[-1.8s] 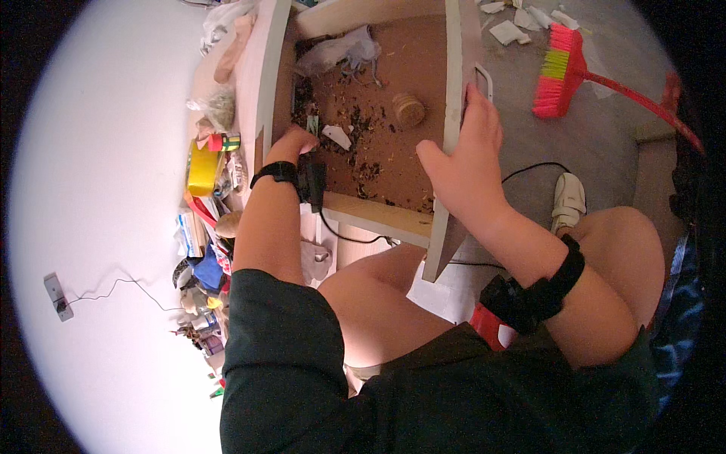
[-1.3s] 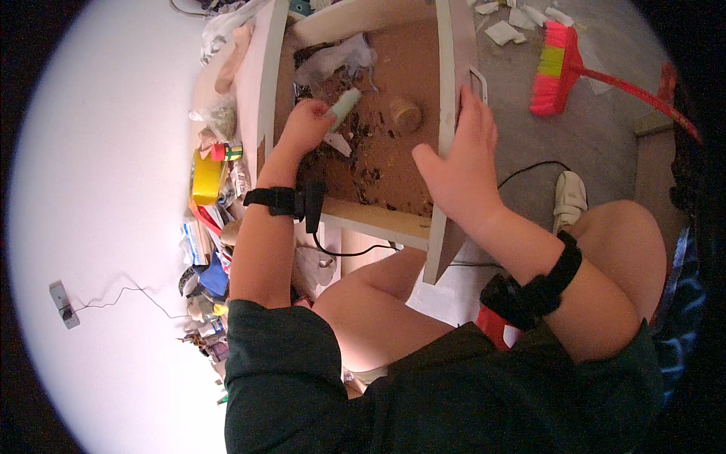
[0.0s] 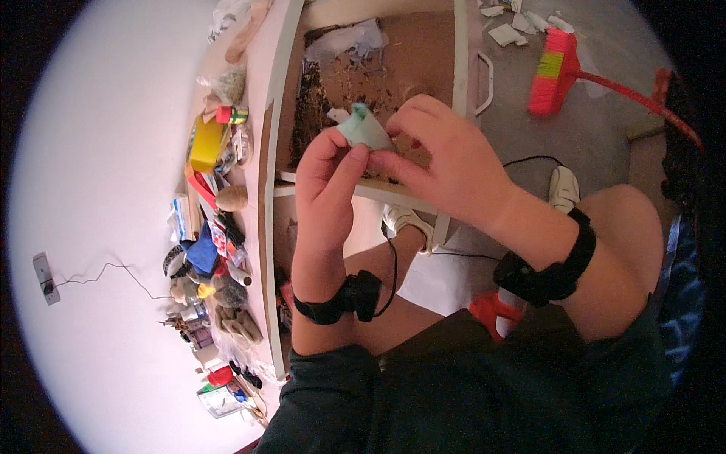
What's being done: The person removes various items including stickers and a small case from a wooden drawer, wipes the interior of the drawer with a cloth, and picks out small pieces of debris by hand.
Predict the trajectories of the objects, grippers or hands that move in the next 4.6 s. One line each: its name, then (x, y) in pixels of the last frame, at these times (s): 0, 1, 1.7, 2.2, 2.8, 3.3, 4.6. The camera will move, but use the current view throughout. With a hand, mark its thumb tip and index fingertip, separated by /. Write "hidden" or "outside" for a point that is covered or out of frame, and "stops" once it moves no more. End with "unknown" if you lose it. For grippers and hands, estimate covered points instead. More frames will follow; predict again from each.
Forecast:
folded pale green paper: (363, 128) (362, 145) (183, 140) stops
white paper scrap: (338, 115) (338, 115) (338, 115) (344, 116) (338, 137) (379, 95) (398, 71)
left hand: (363, 146)/(369, 132) (351, 162)/(354, 156) (169, 150)/(167, 148) (339, 122)/(340, 105) (330, 125)/(335, 120) (361, 116)/(348, 107) (394, 74)/(382, 70)
right hand: (383, 157)/(393, 139) (388, 165)/(378, 144) (386, 181)/(371, 142) (392, 199)/(398, 187) (392, 213)/(397, 207) (392, 214)/(394, 208) (390, 222)/(392, 214)

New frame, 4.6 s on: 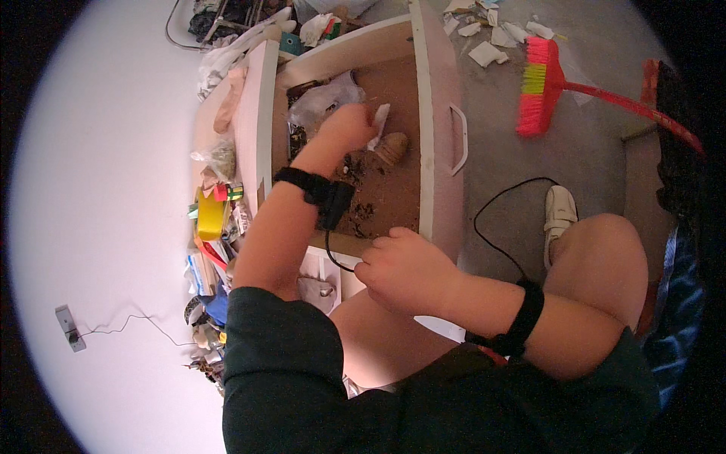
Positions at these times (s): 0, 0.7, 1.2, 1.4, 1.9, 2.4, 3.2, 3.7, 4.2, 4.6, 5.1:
rounded wooden cup: (392, 148) (392, 144) (234, 236) (222, 282) (239, 281) stops
translucent plastic bag: (326, 99) (326, 99) (326, 99) (326, 99) (326, 99) (340, 94) (349, 98) (339, 94) (331, 169) (320, 258) (246, 321)
left hand: (374, 129)/(362, 125) (401, 149)/(394, 128) (266, 231)/(231, 205) (233, 274)/(212, 273) (251, 278)/(233, 275) (328, 127)/(316, 118) (347, 99)/(338, 98) (329, 104)/(323, 103) (292, 155)/(297, 146) (217, 290)/(211, 282) (222, 320)/(201, 323)
right hand: (379, 288)/(380, 281) (382, 290)/(385, 281) (378, 273)/(386, 267) (381, 270)/(388, 265) (378, 279)/(384, 272) (382, 278)/(387, 271) (384, 290)/(385, 281) (382, 280)/(382, 273) (372, 169)/(390, 96) (296, 262)/(297, 248) (199, 304)/(190, 257)

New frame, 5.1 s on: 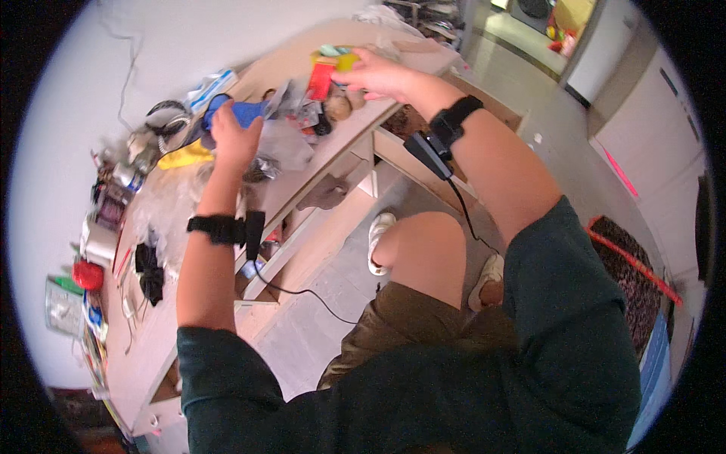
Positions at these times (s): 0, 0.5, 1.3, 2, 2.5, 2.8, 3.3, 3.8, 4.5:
brown lip gloss tube: hidden hidden (434, 89) (421, 72) (408, 57) (391, 51) (398, 50) (396, 50) (425, 54)
left hand: (257, 119)/(230, 101) (406, 143)/(406, 126) (426, 103)/(427, 97) (450, 94)/(451, 88) (415, 42)/(405, 36) (396, 37)/(384, 31) (404, 45)/(388, 20) (401, 46)/(385, 26) (405, 103)/(399, 95)
right hand: (340, 74)/(355, 56) (491, 159)/(501, 165) (490, 165)/(520, 161) (502, 155)/(524, 144) (498, 156)/(517, 148) stops

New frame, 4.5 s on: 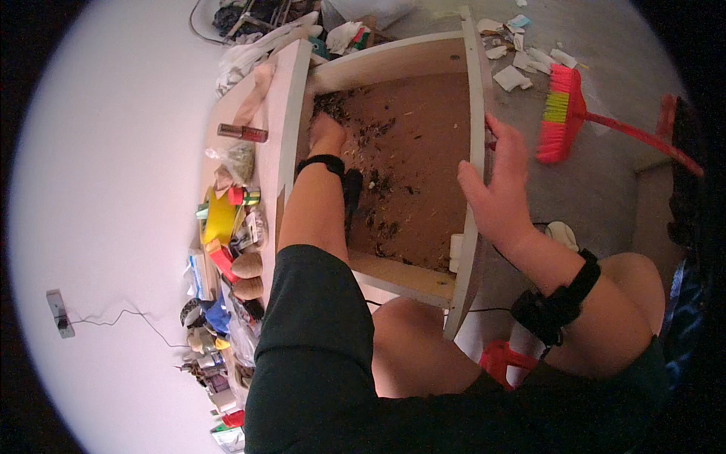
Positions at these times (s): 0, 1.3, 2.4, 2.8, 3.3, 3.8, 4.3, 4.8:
nail clipper with key ring: hidden (388, 116) (385, 136) (370, 155) (380, 169) (370, 176) (368, 183) (399, 160)
left hand: (341, 125)/(329, 120) (376, 116)/(376, 122) (386, 145)/(381, 143) (362, 168)/(354, 153) (361, 168)/(371, 147) (361, 184)/(367, 162) (358, 180)/(362, 165) (368, 194)/(372, 173)
right hand: (470, 168)/(492, 118) (470, 161)/(497, 118) (469, 161)/(497, 117) (469, 159)/(494, 117) (443, 167)/(449, 122) (382, 200)/(374, 178) (382, 194)/(370, 163) (393, 166)/(385, 151)

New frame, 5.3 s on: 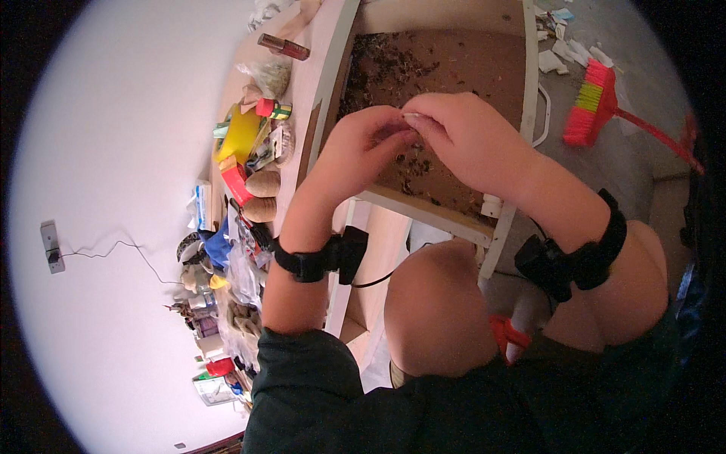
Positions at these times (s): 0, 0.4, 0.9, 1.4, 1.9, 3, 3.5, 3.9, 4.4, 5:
nail clipper with key ring: (411, 117) (284, 73) hidden hidden hidden hidden hidden hidden hidden hidden
thin gray stick: (346, 77) (346, 77) (373, 72) (388, 70) (327, 104) hidden hidden hidden hidden hidden
white pill bottle: (491, 205) (491, 205) (491, 205) (491, 205) (491, 205) (491, 205) (483, 206) (476, 207) (468, 207) (406, 119)
left hand: (409, 138)/(411, 124) (293, 84)/(281, 84) (376, 96)/(352, 88) (369, 87)/(363, 82) (284, 137)/(287, 131) (345, 150)/(342, 154) (356, 144)/(361, 140) (397, 128)/(399, 117) (386, 137)/(389, 116) (406, 135)/(402, 110)
right hand: (416, 126)/(415, 120) (426, 120)/(424, 90) (464, 87)/(466, 73) (471, 81)/(477, 75) (438, 95)/(442, 86) (449, 163)/(450, 153) (490, 214)/(488, 206) (493, 212)/(488, 201) (475, 203)/(469, 186) (418, 139)/(414, 99)

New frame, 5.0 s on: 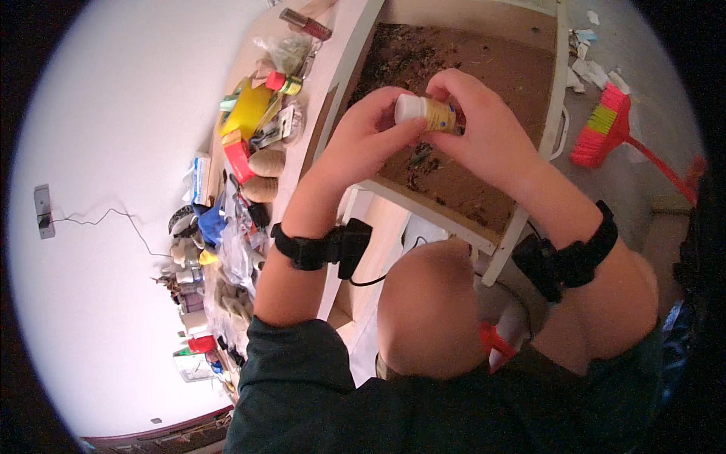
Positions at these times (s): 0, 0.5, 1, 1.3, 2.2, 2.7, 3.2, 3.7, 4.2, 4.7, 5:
white pill bottle: (425, 113) (280, 142) (276, 163) stops
small clear plastic piece: (421, 157) (421, 157) (421, 157) (421, 157) (421, 157) (421, 157) (421, 157) (421, 157) (421, 157) (372, 171) (339, 182)
left hand: (423, 129)/(421, 103) (290, 140)/(271, 146) (338, 234)/(321, 207) (369, 200)/(354, 176) (373, 196)/(359, 171) (372, 172)/(361, 165) (367, 134)/(369, 129) (214, 301)/(193, 295) (369, 228)/(367, 214) (376, 214)/(373, 204) (348, 196)/(314, 177)
right hand: (434, 135)/(436, 94) (458, 165)/(457, 139) (460, 267)/(428, 230) (423, 143)/(414, 138) (387, 151)/(388, 146) (385, 169)/(367, 154) (479, 41)/(471, 31) (492, 125)/(494, 100) (422, 145)/(410, 140) (402, 153)/(403, 144) (343, 171)/(341, 175)

